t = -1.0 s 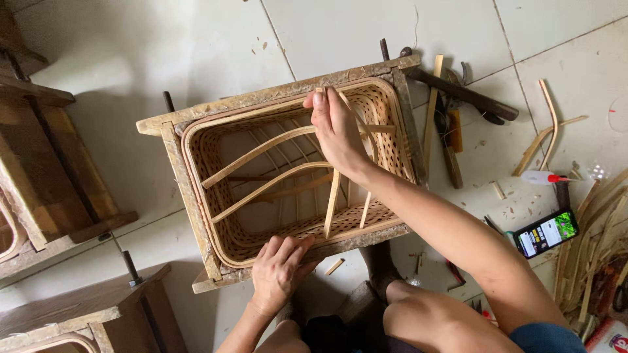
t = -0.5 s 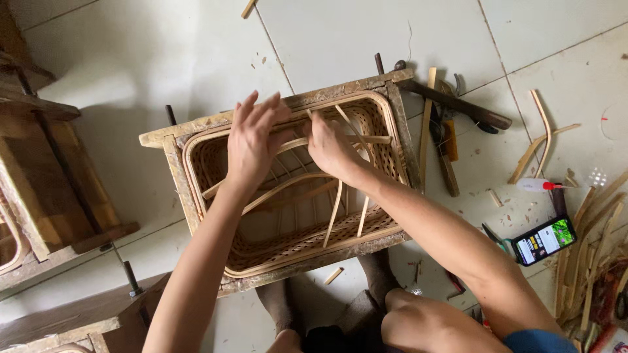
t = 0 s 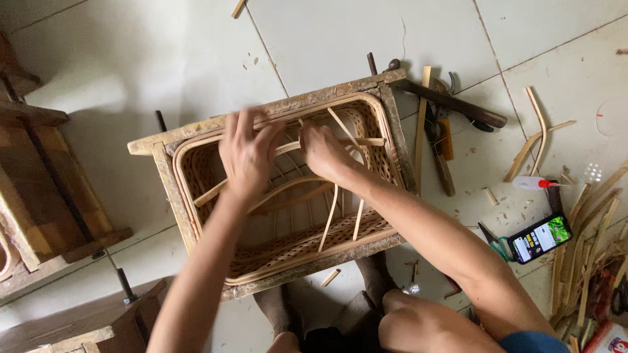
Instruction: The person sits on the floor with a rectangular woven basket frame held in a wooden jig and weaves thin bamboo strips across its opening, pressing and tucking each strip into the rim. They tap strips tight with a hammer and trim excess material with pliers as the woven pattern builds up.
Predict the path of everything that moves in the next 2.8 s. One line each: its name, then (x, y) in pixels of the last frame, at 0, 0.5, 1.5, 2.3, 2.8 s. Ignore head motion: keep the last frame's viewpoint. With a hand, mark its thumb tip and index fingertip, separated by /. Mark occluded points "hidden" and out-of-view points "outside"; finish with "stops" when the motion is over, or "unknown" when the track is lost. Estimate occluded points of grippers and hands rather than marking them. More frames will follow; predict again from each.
bent bamboo strip: (544, 128) (544, 128) (544, 128) (540, 118) (404, 120)
left hand: (286, 126)/(279, 122) (276, 115)/(282, 122) (242, 145)/(251, 145) (273, 286)/(267, 261) (292, 285)/(282, 261)
right hand: (306, 132)/(297, 130) (298, 125)/(298, 131) (367, 139)/(368, 129) (507, 125)/(504, 127) (425, 62)/(416, 59)

